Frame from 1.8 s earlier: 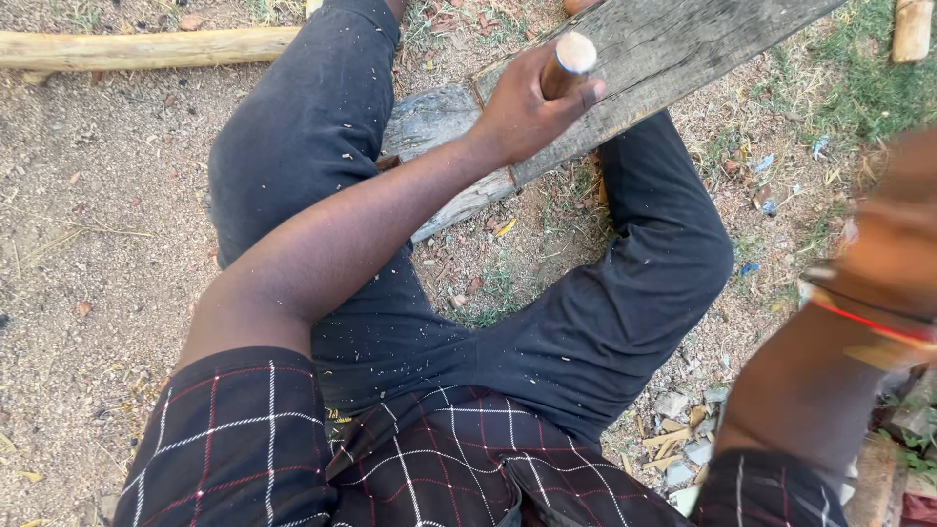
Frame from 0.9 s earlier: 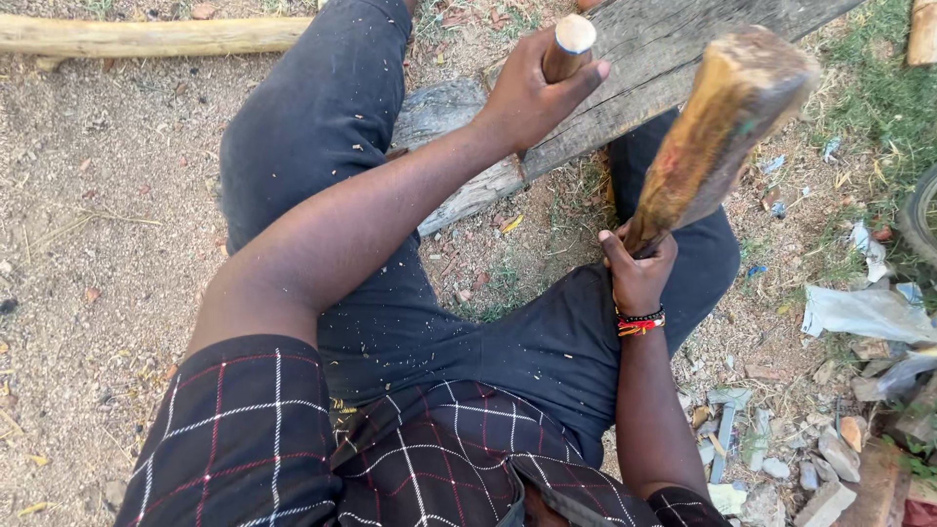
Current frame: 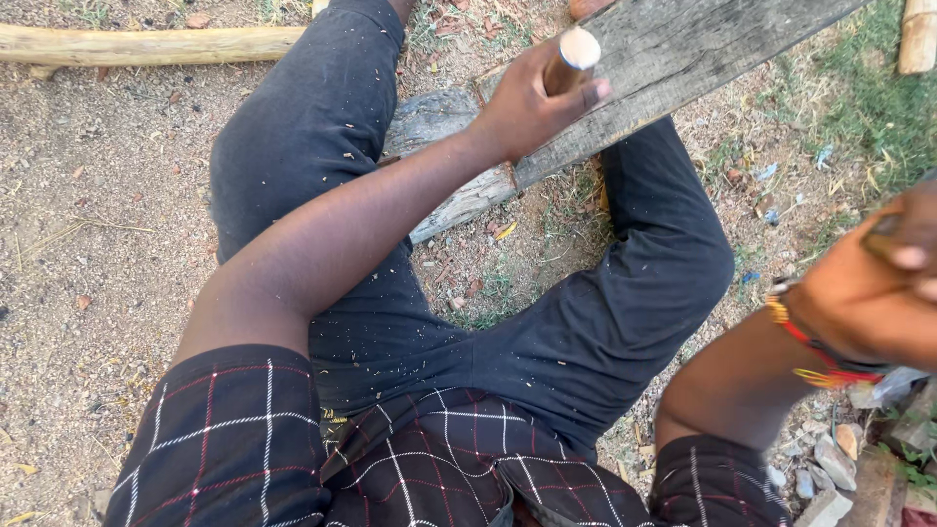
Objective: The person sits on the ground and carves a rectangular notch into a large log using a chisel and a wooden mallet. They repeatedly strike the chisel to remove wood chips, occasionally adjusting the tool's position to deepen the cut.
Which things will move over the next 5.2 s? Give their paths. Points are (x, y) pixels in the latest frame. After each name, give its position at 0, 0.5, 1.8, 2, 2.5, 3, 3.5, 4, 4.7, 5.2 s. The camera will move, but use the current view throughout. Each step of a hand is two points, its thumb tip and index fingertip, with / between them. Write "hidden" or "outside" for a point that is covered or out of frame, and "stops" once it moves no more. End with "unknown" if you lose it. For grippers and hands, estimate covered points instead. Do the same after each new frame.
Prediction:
wooden-handled chisel: (561, 76) (561, 107) (578, 104) (579, 107) (574, 121) (562, 90) (571, 108) (576, 105) (586, 145) (577, 133)
wooden mallet: (896, 234) (745, 119) hidden hidden (672, 142) (901, 337) (888, 292) (875, 250) (703, 120) (738, 157)
left hand: (603, 89)/(584, 64) (603, 116)/(589, 102) (625, 116)/(599, 109) (628, 119)/(604, 112) (615, 134)/(615, 102) (611, 99)/(596, 86) (616, 119)/(604, 103) (624, 116)/(608, 100) (627, 159)/(619, 130) (604, 161)/(605, 130)
right hand: outside/(917, 277) (700, 206)/(741, 208) (830, 254)/(851, 259) (842, 243)/(872, 247) (663, 236)/(689, 237) (778, 280)/(861, 280) (784, 242)/(797, 224) (701, 279)/(741, 278) (680, 210)/(714, 194) (605, 242)/(617, 241)

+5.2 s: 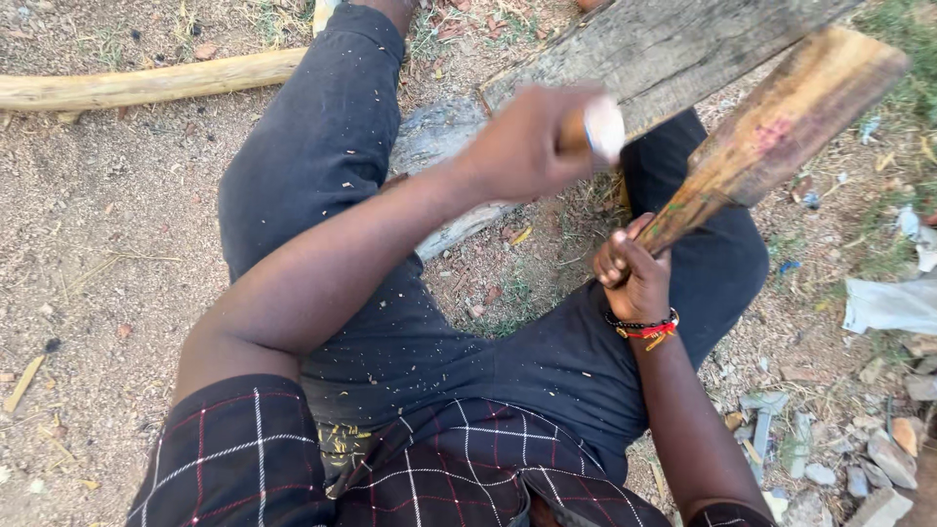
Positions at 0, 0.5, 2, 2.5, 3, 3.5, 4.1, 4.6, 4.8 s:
wooden-handled chisel: (571, 132) (488, 39) (533, 243) (532, 246) (529, 244) (523, 237) (519, 235) (528, 235) (507, 185)
wooden mallet: (754, 146) (650, 178) (545, 196) stops
left hand: (602, 161)/(602, 127) (544, 32)/(521, 41) (531, 302)/(547, 298) (522, 311)/(542, 303) (520, 305)/(537, 296) (521, 307)/(538, 295) (528, 295)/(557, 264) (462, 120)/(449, 80) (459, 132)/(453, 88)
right hand: (617, 238)/(631, 236) (606, 238)/(613, 236) (595, 273)/(567, 262) (593, 283)/(566, 268) (593, 275)/(562, 268) (588, 270)/(556, 259) (579, 265)/(538, 266) (534, 255)/(519, 257) (521, 220)/(507, 226)

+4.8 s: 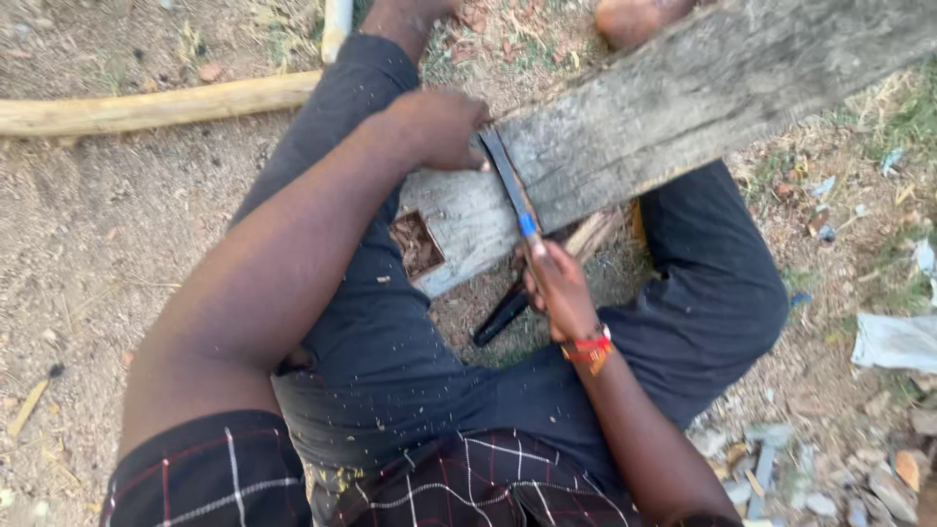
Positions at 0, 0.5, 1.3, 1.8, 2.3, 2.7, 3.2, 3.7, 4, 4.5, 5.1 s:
wooden-handled chisel: (527, 222) (536, 222) (554, 260) (533, 204) (555, 87) (518, 75) (528, 77) (540, 73) (537, 78) (526, 90) (532, 86)
wooden mallet: (571, 246) (571, 246) (571, 246) (571, 246) (571, 246) (558, 268) (551, 263) (593, 280) (752, 307) (632, 96) (676, 62)
left hand: (480, 170)/(476, 124) (456, 152)/(468, 137) (464, 133)/(486, 112) (503, 151)/(525, 136) (533, 127)/(542, 122) (516, 105)/(526, 86) (523, 113)/(516, 90) (515, 118)/(516, 99) (517, 126)/(516, 102) (511, 118)/(510, 112) (509, 120)/(513, 109)
right hand: (540, 260)/(525, 264) (548, 255)/(530, 262) (565, 284)/(548, 295) (566, 227)/(527, 241) (575, 284)/(557, 283) (525, 302)/(532, 304) (526, 289)/(521, 293) (563, 311)/(566, 303) (669, 292)/(725, 261) (668, 124)/(757, 65) (688, 100)/(766, 42)

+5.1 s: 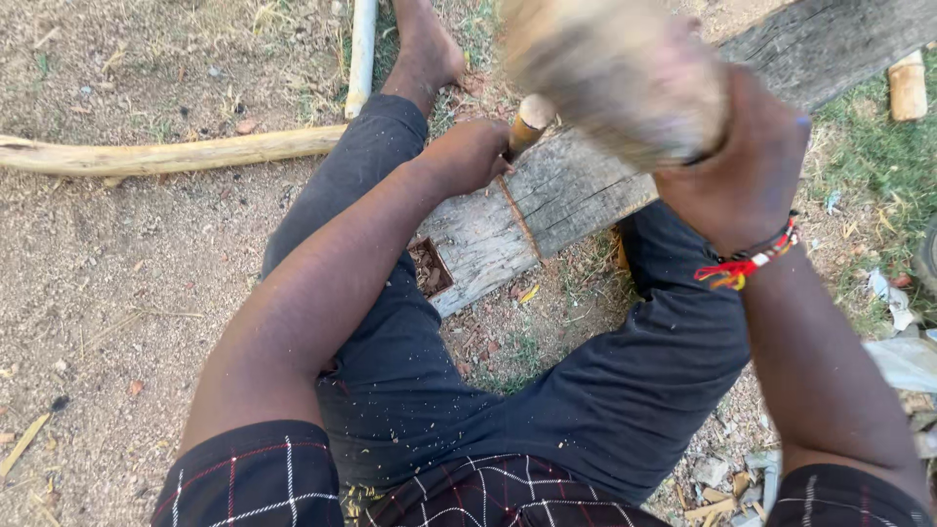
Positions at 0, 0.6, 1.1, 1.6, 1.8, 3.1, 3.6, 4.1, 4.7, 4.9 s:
wooden-handled chisel: (521, 136) (522, 132) (517, 141) (520, 103) (516, 99) (528, 119) (524, 131) (519, 153) (520, 139) (521, 145)
wooden mallet: (637, 88) (686, 86) (621, 109) (686, 120) (743, 119) (772, 86) (744, 95) (642, 106) (730, 127) (668, 125)
right hand: (651, 129)/(701, 81) (661, 131)/(716, 80) (647, 166)/(689, 112) (631, 176)/(669, 122) (647, 150)/(692, 104) (687, 105)/(749, 50) (674, 121)/(726, 68) (659, 152)/(698, 98) (667, 163)/(722, 108) (683, 175)/(723, 112)

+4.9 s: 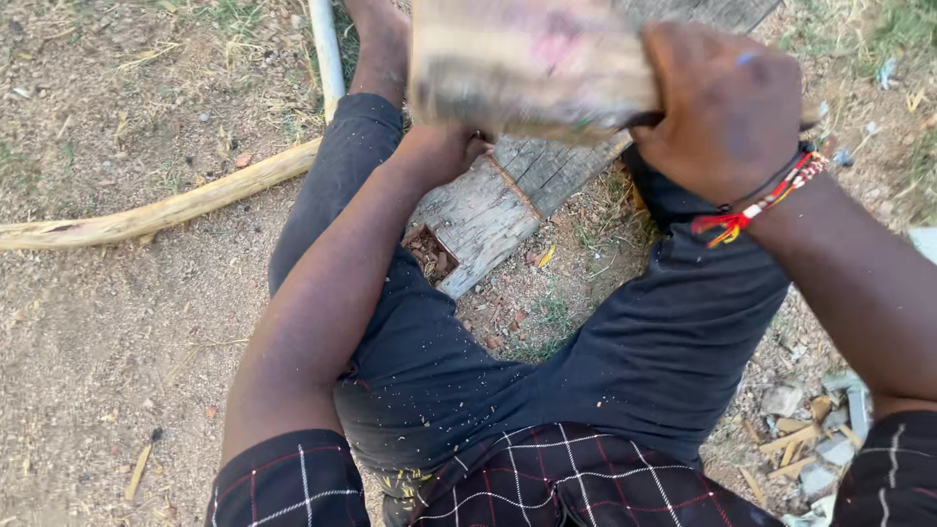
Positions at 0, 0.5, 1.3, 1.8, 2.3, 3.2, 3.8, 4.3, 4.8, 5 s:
wooden-handled chisel: (491, 119) (497, 133) (484, 112) (491, 111) (496, 107) (498, 132) (498, 123) (497, 121) (478, 146) (499, 172)
wooden mallet: (556, 70) (595, 106) (581, 198) (590, 195) (702, 162) (580, 93) (648, 69) (621, 71) (605, 192) (603, 182)
left hand: (486, 149)/(485, 142) (471, 177)/(472, 168) (476, 156)/(474, 145) (486, 154)/(477, 145) (484, 158)/(482, 151) (482, 158)/(481, 154) (474, 155)/(478, 153) (476, 157)/(481, 151) (477, 166)/(482, 154) (482, 172)/(490, 161)
right hand: (639, 112)/(656, 34) (600, 176)/(624, 128) (555, 261)/(559, 245) (564, 260)/(571, 239) (603, 230)/(625, 198) (642, 117)/(672, 62) (639, 105)/(680, 35) (625, 108)/(672, 33) (574, 251)/(592, 225) (574, 245)/(588, 227)

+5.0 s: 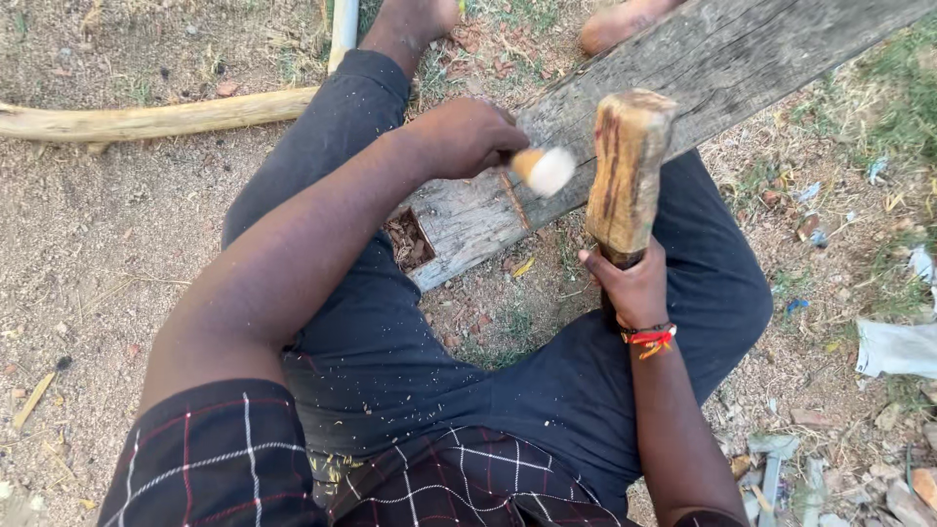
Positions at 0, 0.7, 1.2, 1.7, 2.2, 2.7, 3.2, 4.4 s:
wooden-handled chisel: (524, 162) (519, 90) (534, 97) (539, 109) (543, 114) (523, 103) (538, 110) (517, 97)
wooden mallet: (625, 198) (604, 208) (600, 207) (855, 188) (835, 115) (860, 135) (851, 187) (603, 221)
right hand: (581, 254)/(599, 240) (571, 268)/(582, 255) (568, 266)/(579, 256) (722, 194)/(752, 172) (699, 134)/(754, 93) (749, 141)/(877, 98) (780, 166)/(813, 143) (561, 280)/(568, 269)

